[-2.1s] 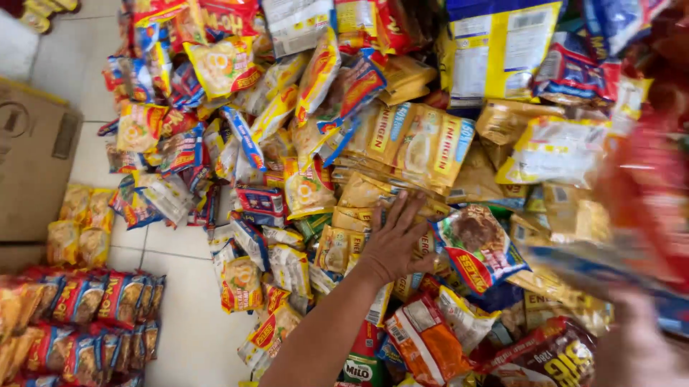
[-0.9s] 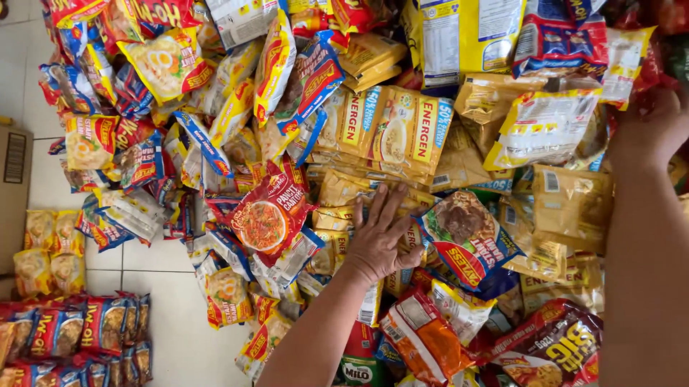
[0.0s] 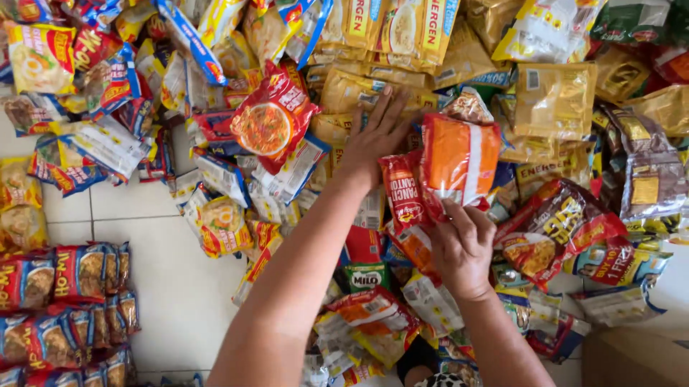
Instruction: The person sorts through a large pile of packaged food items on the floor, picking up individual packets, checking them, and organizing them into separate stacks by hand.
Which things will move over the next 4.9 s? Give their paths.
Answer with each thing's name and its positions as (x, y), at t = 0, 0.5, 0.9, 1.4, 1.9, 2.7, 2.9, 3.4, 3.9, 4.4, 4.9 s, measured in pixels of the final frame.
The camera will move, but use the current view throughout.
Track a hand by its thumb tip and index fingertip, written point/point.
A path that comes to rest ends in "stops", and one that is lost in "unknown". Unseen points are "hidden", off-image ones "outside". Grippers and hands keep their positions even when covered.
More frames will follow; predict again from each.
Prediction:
red Pancit Canton noodle packet: (460, 161) (398, 201) (387, 231) outside outside (251, 374) (278, 371) (235, 367) (265, 328) (260, 315) (225, 329)
red Pancit Canton noodle packet: (405, 193) (373, 182) (359, 251) (381, 250) (381, 250) (381, 250) (381, 250) (381, 250) (381, 250) (409, 164) (406, 177)
left hand: (413, 152)/(419, 109) (333, 295)/(329, 275) (333, 326)/(332, 305) outside/(262, 370) outside outside/(249, 372) outside/(276, 363) (170, 367)/(186, 324) (240, 351)/(254, 304) (240, 348)/(243, 299) (204, 365)/(213, 315)
right hand: (438, 227)/(440, 217) (405, 259)/(398, 255) (420, 277)/(406, 279) outside outside outside/(293, 338) (304, 371)/(306, 330) outside/(274, 333) (309, 349)/(307, 336) (415, 201)/(414, 198) (408, 205)/(415, 202)

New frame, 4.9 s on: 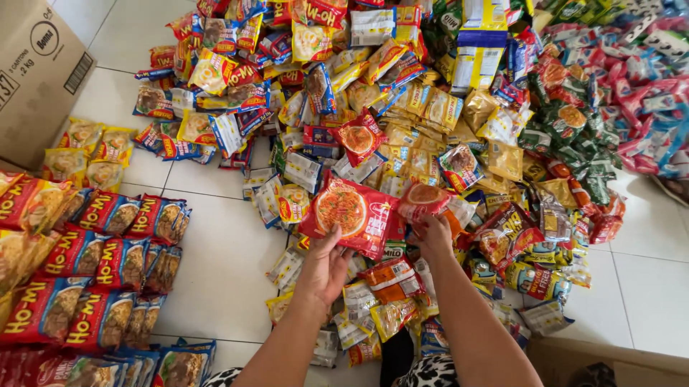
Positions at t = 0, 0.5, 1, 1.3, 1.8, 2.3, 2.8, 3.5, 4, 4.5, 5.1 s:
red Pancit Canton noodle packet: (350, 216) (314, 214) (271, 239) (224, 268) (72, 374) outside outside outside outside stops
red Pancit Canton noodle packet: (423, 201) (400, 221) (355, 247) (317, 260) (182, 325) outside outside outside outside stops
left hand: (336, 230)/(334, 215) (316, 243)/(309, 222) (277, 274)/(255, 243) (228, 314)/(193, 277) outside outside outside outside outside outside (267, 276)/(268, 277)
right hand: (423, 216)/(427, 216) (443, 220)/(422, 210) (373, 263)/(354, 249) (317, 298)/(309, 274) outside/(166, 335) outside outside outside outside (230, 327)/(232, 317) (283, 308)/(280, 305)

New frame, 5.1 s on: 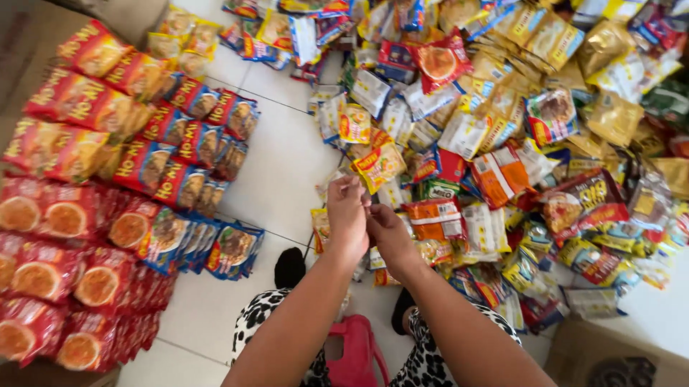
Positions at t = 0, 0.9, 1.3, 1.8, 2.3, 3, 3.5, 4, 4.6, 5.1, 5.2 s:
blue Payless instant mami packet: (436, 166) (433, 160) (412, 142) (413, 131) (419, 156) (416, 145) (423, 144) (410, 137) (386, 131) (378, 139) (379, 138)
blue Payless instant mami packet: hidden hidden hidden hidden hidden hidden hidden (506, 139) (419, 164) (384, 174) (380, 177)
orange and red noodle packet: (500, 176) (500, 176) (500, 176) (500, 176) (500, 176) (496, 160) (497, 176) (483, 130) (480, 141) (478, 148) (478, 148)
left hand: (356, 180)/(356, 181) (367, 161)/(370, 164) (377, 151)/(369, 149) (377, 141)/(374, 137) (399, 154)/(392, 131) (403, 147)/(400, 132) (409, 146)/(404, 132) (398, 141)/(393, 121) (381, 147)/(376, 129) (393, 156)/(377, 133) (392, 157)/(374, 133)
right hand: (365, 216)/(361, 212) (429, 165)/(441, 165) (442, 155)/(447, 152) (434, 158)/(432, 147) (418, 190)/(416, 162) (498, 178)/(506, 157) (506, 192)/(511, 191) (519, 159)/(542, 137) (467, 171)/(487, 138) (424, 156)/(431, 144) (424, 158)/(428, 155)

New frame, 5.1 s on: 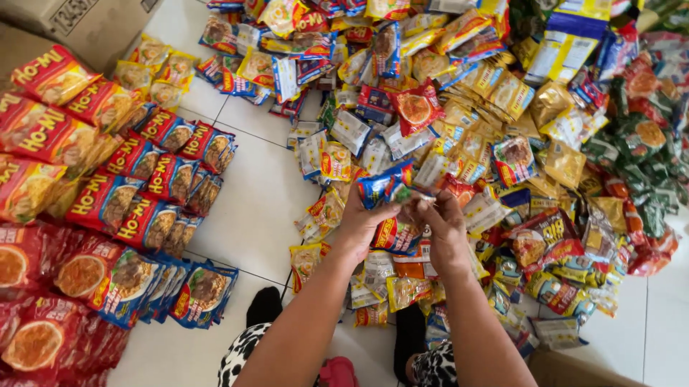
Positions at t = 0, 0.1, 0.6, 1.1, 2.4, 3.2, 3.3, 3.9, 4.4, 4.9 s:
blue Payless instant mami packet: (384, 188) (386, 187) (347, 174) (339, 167) (170, 350) (182, 334) (180, 332) hidden hidden hidden
blue Payless instant mami packet: (401, 224) (398, 225) (414, 192) (377, 178) (180, 353) (190, 335) (185, 335) (215, 311) stops
left hand: (396, 204)/(379, 181) (395, 204)/(377, 182) (333, 183)/(326, 176) (338, 197)/(331, 182) (200, 365)/(139, 385) (206, 355)/(164, 359) (205, 356)/(161, 367) (323, 253)/(317, 246) (365, 239)/(363, 238) (334, 229)/(333, 230)
right hand: (422, 204)/(427, 194) (420, 206)/(424, 204) (439, 201)/(438, 190) (393, 182)/(379, 172) (192, 324)/(203, 324) (203, 325)/(207, 298) (205, 325)/(211, 295) (328, 281)/(327, 276) (335, 355)/(335, 325) (345, 311)/(335, 300)

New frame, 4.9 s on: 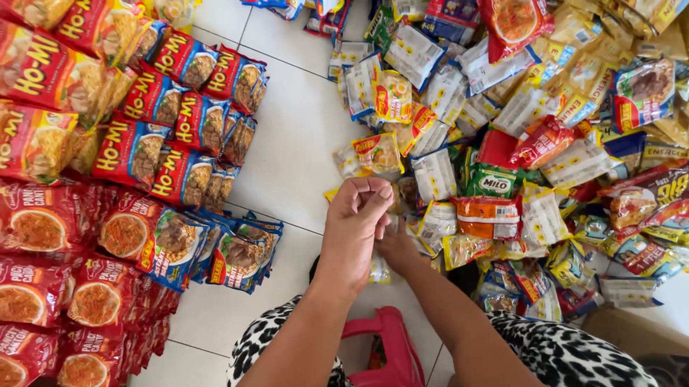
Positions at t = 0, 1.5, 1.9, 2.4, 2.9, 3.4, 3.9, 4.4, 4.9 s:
blue Payless instant mami packet: hidden (426, 181) (462, 171) (466, 176) (478, 165) (459, 155) (452, 140) (443, 145) (478, 168)
blue Payless instant mami packet: hidden hidden hidden hidden hidden hidden (471, 191) (504, 233) (515, 208)
left hand: (388, 189)/(386, 187) (403, 176)/(393, 170) (422, 186)/(414, 170) (419, 164)/(419, 173) (460, 163)/(450, 138) (441, 156)/(425, 129) (432, 147)/(412, 118) (409, 150)/(402, 120) (437, 164)/(443, 136)
right hand: (380, 250)/(369, 238) (435, 199)/(459, 184) (495, 205)/(481, 162) (509, 166)/(505, 163) (465, 178)/(469, 153) (427, 191)/(450, 160) (498, 188)/(496, 174) (546, 189)/(535, 187) (557, 172)/(541, 153)

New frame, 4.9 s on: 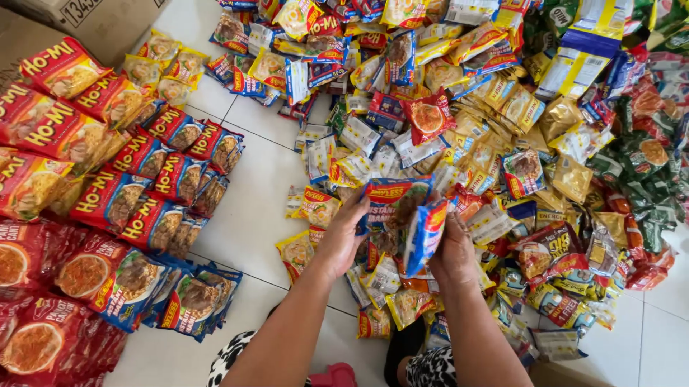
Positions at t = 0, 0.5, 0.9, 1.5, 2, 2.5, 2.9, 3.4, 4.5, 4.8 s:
blue Payless instant mami packet: (394, 204) (398, 208) (360, 202) (141, 324) outside (121, 360) (115, 363) (114, 367) (153, 354) (153, 354)
blue Payless instant mami packet: (425, 236) (413, 225) (376, 207) (174, 311) outside (134, 358) (129, 362) (128, 366) hidden hidden
left hand: (365, 199)/(372, 186) (397, 225)/(374, 191) (363, 215)/(322, 182) (156, 347)/(110, 325) outside (127, 366)/(112, 385) (124, 376)/(96, 379) (120, 383)/outside (209, 310)/(212, 311) (325, 237)/(326, 240)
right hand: (447, 209)/(435, 198) (438, 215)/(432, 214) (386, 216)/(396, 189) (208, 294)/(205, 271) (128, 381)/(116, 355) outside outside/(137, 378) (155, 369)/(156, 362) (286, 307)/(280, 308) (330, 273)/(325, 270)

